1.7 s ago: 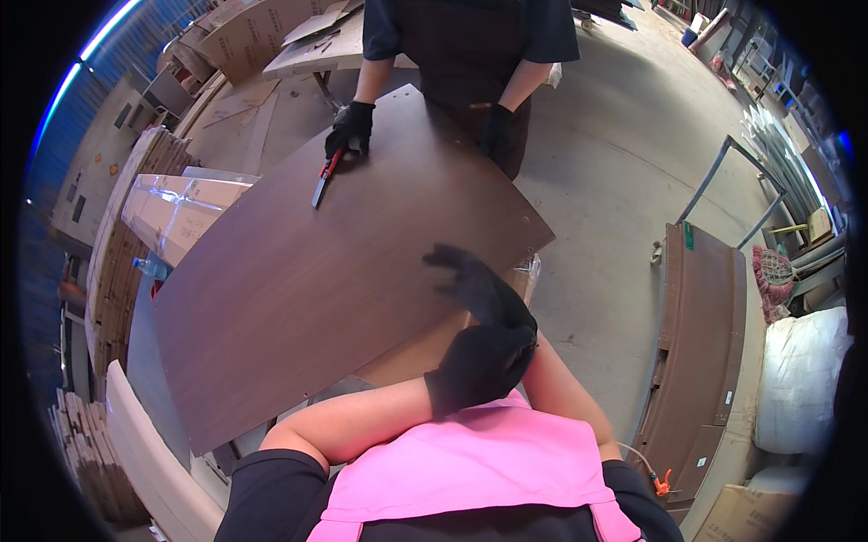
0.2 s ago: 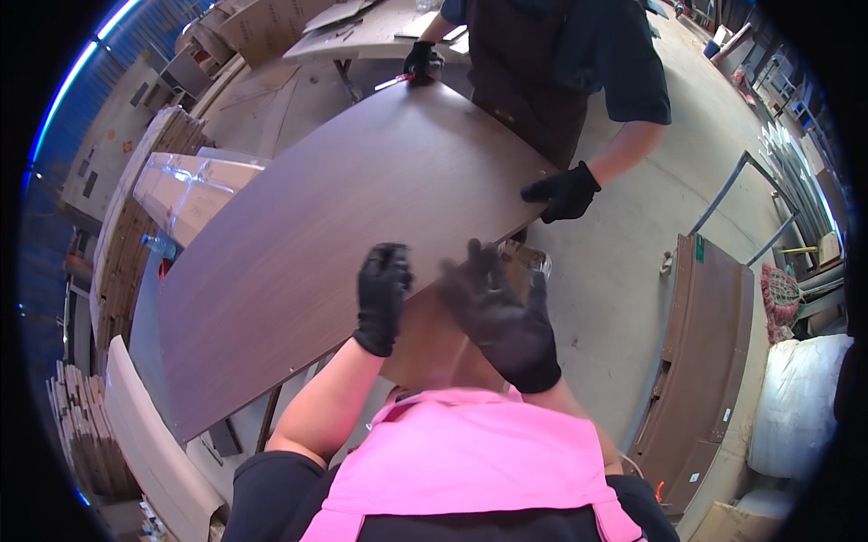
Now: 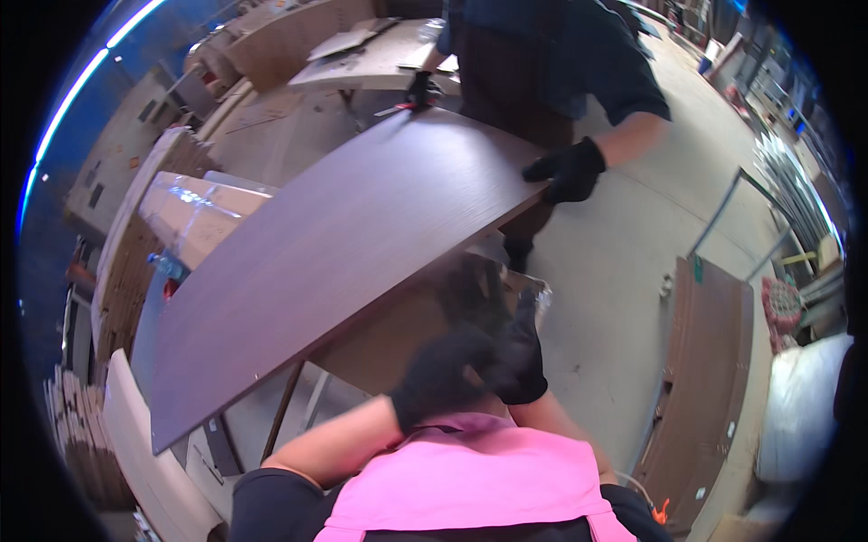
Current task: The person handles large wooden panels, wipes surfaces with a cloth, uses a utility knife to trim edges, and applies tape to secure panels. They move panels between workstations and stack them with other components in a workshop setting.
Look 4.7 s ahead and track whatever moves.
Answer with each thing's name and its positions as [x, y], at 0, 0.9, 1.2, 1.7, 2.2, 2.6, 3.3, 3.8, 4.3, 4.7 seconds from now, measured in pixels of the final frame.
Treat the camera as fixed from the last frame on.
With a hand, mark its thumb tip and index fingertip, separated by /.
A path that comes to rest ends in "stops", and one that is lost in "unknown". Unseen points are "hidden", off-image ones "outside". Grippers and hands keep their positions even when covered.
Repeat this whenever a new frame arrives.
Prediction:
large dark brown wooden panel: [332, 244] [332, 244] [332, 244] [267, 138] [336, 165] [293, 218] [318, 262] [332, 274] [344, 268] [338, 274]
left hand: [497, 360]/[492, 346] [470, 398]/[466, 382] [396, 387]/[398, 372] [225, 332]/[236, 330] [214, 281]/[218, 282] [230, 274]/[219, 265] [228, 290]/[222, 279] [231, 296]/[229, 286] [274, 337]/[274, 318] [285, 351]/[284, 330]
right hand: [527, 297]/[495, 270] [439, 329]/[432, 305] [373, 291]/[370, 267] [451, 252]/[465, 240] [561, 264]/[569, 263] [534, 345]/[526, 373] [485, 389]/[488, 413] [444, 438]/[446, 446] [463, 373]/[466, 376] [459, 379]/[460, 386]

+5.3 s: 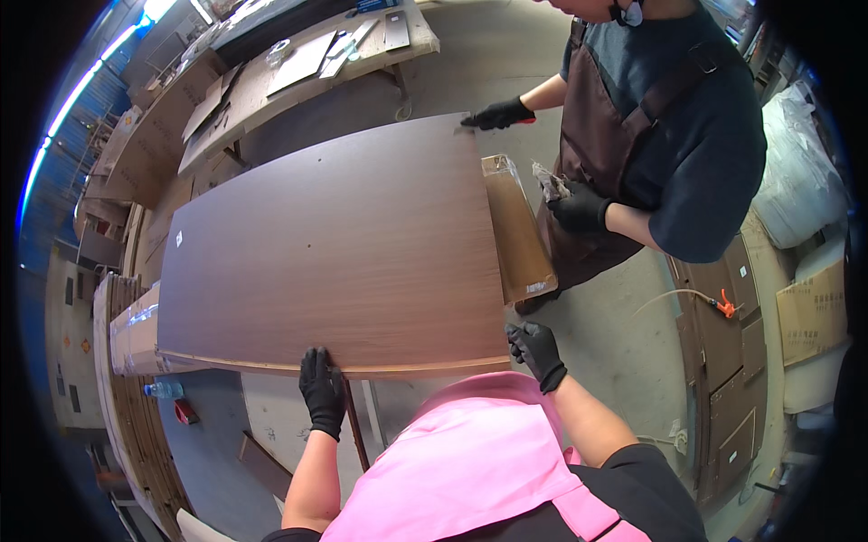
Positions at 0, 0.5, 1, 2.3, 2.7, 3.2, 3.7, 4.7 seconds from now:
large dark brown wooden panel: [325, 251] [327, 241] [328, 237] [338, 259] [326, 232] [287, 238] [303, 234] [330, 261]
left hand: [335, 370]/[320, 349] [339, 370]/[325, 347] [338, 370]/[324, 348] [321, 360]/[291, 359] [313, 429]/[287, 428] outside [317, 501]/[299, 506] [170, 398]/[164, 395]
right hand: [506, 328]/[513, 344] [506, 338]/[516, 353] [504, 338]/[514, 353] [531, 344]/[537, 350] [476, 313]/[490, 312] [366, 373]/[372, 369] [341, 374]/[339, 368] [306, 382]/[286, 361]

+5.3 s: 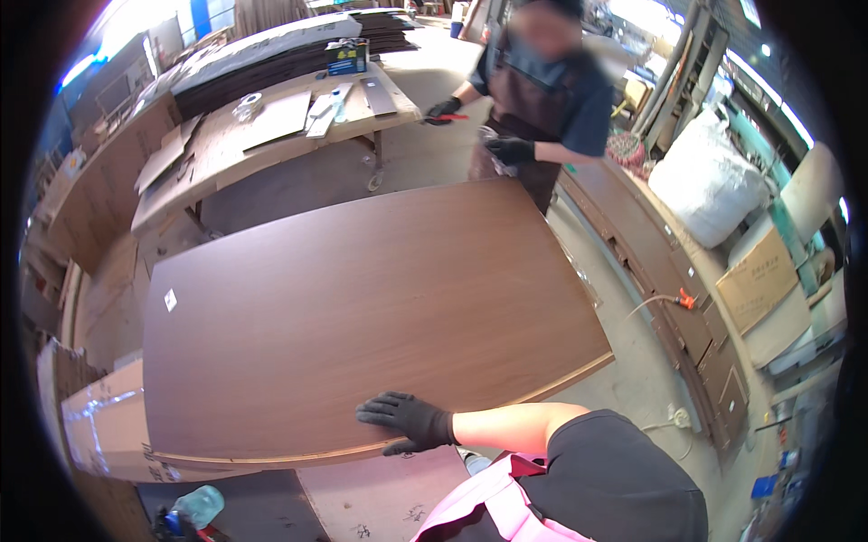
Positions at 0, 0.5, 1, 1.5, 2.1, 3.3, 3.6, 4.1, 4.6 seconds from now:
plastic bottle with blue cap: [194, 511] [502, 369] [573, 331] [563, 316] [570, 303] [625, 347] [637, 348] [645, 337] [648, 336]
left hand: [175, 512]/[160, 506] [494, 384]/[492, 362] [599, 330]/[594, 296] [496, 399]/[484, 380] [396, 416]/[367, 408] [573, 339]/[579, 314] [507, 235]/[489, 213] [568, 353]/[575, 331] [587, 349]/[578, 318]
right hand: [390, 451]/[365, 411] [508, 398]/[488, 338] [571, 357]/[560, 327] [567, 341]/[557, 302] [573, 329]/[560, 292] [609, 362]/[616, 328] [621, 363]/[629, 329] [630, 353]/[635, 318] [636, 350]/[633, 319]

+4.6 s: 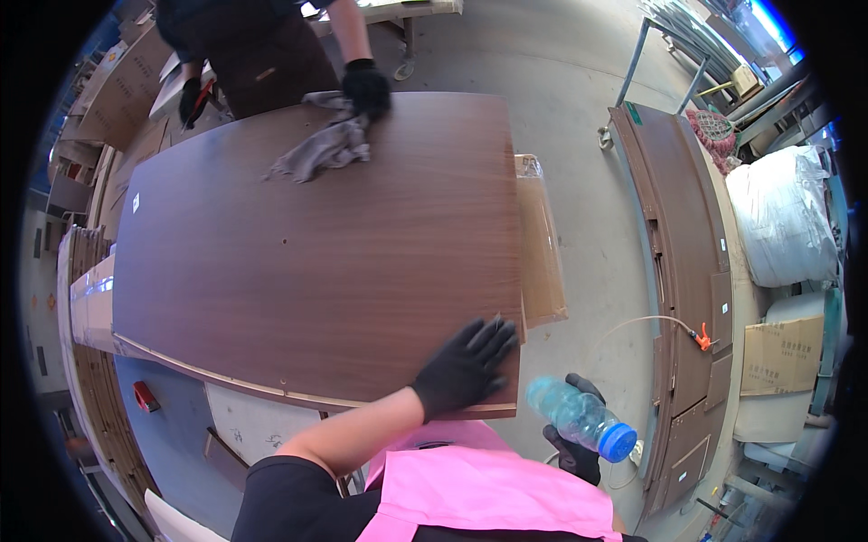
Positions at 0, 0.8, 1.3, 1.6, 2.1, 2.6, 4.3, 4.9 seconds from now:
large dark brown wooden panel: [309, 244] [309, 244] [309, 244] [309, 244] [309, 244] [309, 244] [296, 242] [290, 250]
plastic bottle with blue cap: [580, 417] [508, 404] [388, 408] [336, 391] [296, 396] [199, 408] [220, 431] [220, 431]
left hand: [499, 380]/[507, 336] [333, 382]/[315, 348] [317, 399]/[309, 370] [294, 384]/[292, 347] [322, 416]/[301, 364] [207, 397]/[193, 391] [392, 406]/[385, 396] [429, 418]/[426, 400]
right hand: [542, 432]/[577, 382] [482, 433]/[501, 385] [374, 432]/[386, 382] [333, 411]/[337, 365] [309, 407]/[298, 369] [422, 389]/[404, 365] [480, 234]/[496, 199] [480, 145]/[483, 122]

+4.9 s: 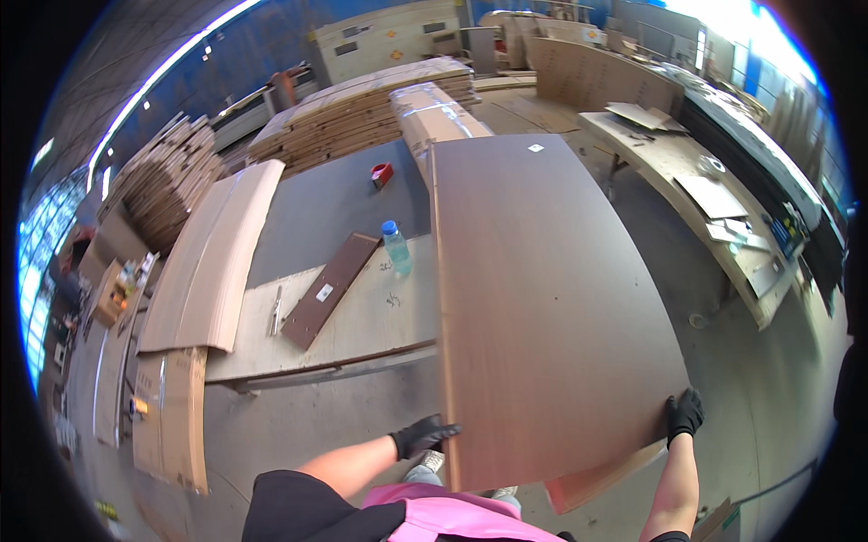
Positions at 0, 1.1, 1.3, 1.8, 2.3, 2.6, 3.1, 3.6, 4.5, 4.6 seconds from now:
large dark brown wooden panel: [542, 291] [536, 370] [520, 380] [458, 285] [154, 371] [83, 438] hidden hidden [78, 413] [83, 407]
left hand: [463, 425]/[470, 422] [398, 387]/[395, 405] [385, 401]/[381, 419] [233, 412]/[251, 412] [138, 518]/[141, 509] unknown
right hand: [670, 400]/[687, 394] [643, 454]/[630, 453] [644, 452]/[635, 448] [589, 426]/[574, 411] [296, 385]/[296, 388] [162, 399]/[174, 407] [112, 477]/[125, 483] [97, 473]/[108, 476] [93, 384]/[101, 387] [97, 378]/[104, 382]

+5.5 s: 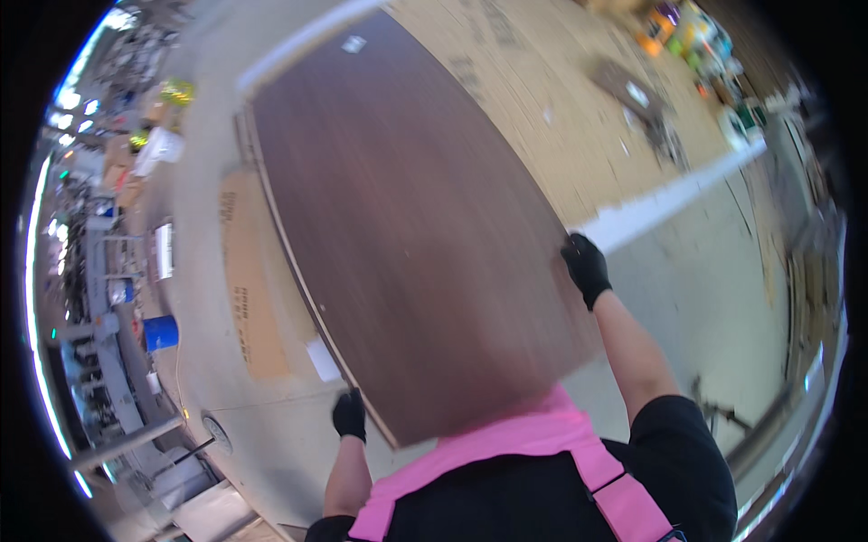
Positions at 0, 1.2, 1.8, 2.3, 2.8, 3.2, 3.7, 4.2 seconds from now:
left hand: [350, 386]/[356, 392] [627, 358]/[630, 345] [715, 521]/[704, 521] [727, 516]/[714, 517] [729, 514]/[717, 515] [704, 532]/[694, 529] outside outside
right hand: [564, 250]/[572, 242] [627, 538]/[630, 532] outside [659, 541]/[663, 531] [609, 514]/[603, 514] outside outside outside

